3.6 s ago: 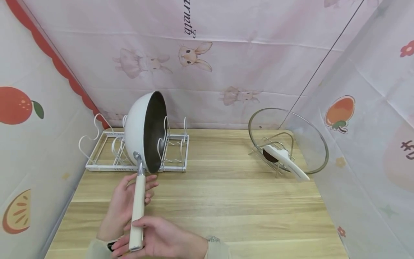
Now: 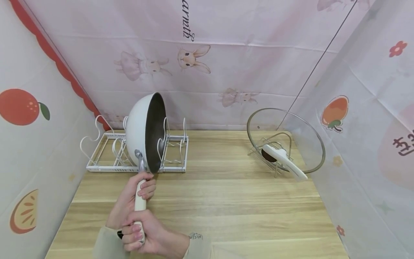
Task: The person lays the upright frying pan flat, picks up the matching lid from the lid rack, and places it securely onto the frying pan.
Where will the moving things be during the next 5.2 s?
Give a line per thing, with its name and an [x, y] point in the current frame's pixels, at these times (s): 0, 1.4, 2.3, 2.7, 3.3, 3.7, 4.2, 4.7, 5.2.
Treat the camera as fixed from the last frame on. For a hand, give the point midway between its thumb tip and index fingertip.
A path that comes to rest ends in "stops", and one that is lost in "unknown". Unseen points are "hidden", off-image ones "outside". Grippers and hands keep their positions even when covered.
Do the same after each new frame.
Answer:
white frying pan with dark interior: [146, 134] [142, 128] [139, 120] [137, 117] [132, 109] [131, 106] [131, 103] [136, 102] [141, 97]
right hand: [129, 224] [129, 228] [127, 234] [128, 239] [128, 243] [128, 249] [124, 249] [126, 250] [124, 246]

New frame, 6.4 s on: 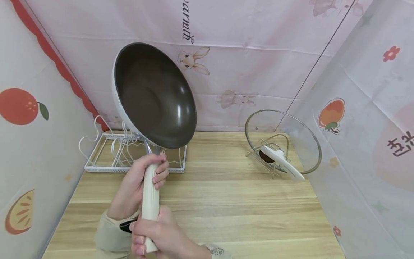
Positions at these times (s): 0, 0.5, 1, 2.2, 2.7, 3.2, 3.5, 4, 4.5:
white frying pan with dark interior: [154, 97] [158, 98] [160, 102] [156, 109] [158, 110] [160, 112] [159, 112] [157, 107] [159, 109]
right hand: [134, 231] [134, 236] [132, 236] [134, 231] [132, 233] [127, 243] [129, 242] [148, 242] [171, 216]

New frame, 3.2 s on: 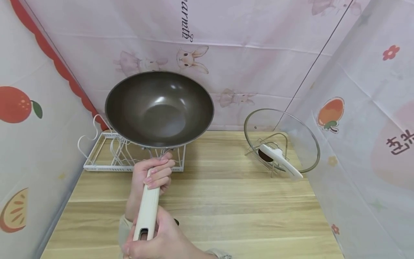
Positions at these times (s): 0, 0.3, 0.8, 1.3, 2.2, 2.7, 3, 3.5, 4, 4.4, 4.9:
white frying pan with dark interior: [159, 111] [158, 111] [155, 105] [158, 107] [161, 109] [163, 108] [165, 108] [172, 106] [183, 104] [191, 104] [201, 106]
left hand: [161, 160] [160, 159] [156, 155] [156, 155] [156, 156] [155, 154] [157, 156] [157, 154] [158, 150] [159, 146] [160, 147]
right hand: [126, 240] [128, 239] [147, 240] [170, 214] [216, 86] [205, 90] [210, 94] [219, 96] [231, 101] [240, 105] [249, 111]

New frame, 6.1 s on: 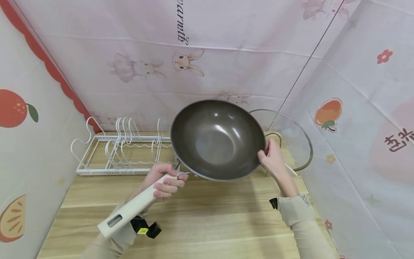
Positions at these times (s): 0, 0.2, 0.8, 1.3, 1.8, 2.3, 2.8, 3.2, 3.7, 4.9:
white frying pan with dark interior: [217, 141] [219, 146] [218, 160] [217, 169] [217, 173] [216, 175] stops
left hand: [175, 176] [175, 181] [171, 191] [172, 192] [173, 194] [172, 195] [172, 194] [170, 193] [169, 190] [187, 199]
right hand: [261, 151] [261, 157] [256, 177] [252, 187] [248, 192] [247, 194] [246, 195] [244, 197] [243, 196] [261, 180]

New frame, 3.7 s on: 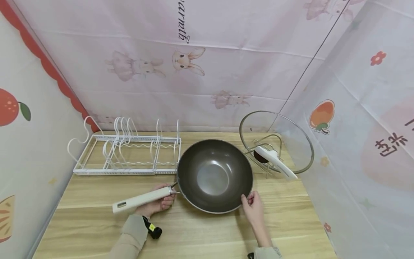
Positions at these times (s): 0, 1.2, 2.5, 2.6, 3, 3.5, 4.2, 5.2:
left hand: [168, 191] [186, 200] [231, 168] [234, 165] [242, 155] [247, 153] [253, 154] [254, 152]
right hand: [242, 197] [261, 181] [274, 159] [275, 160] [277, 163] [275, 163] [271, 161] [269, 160]

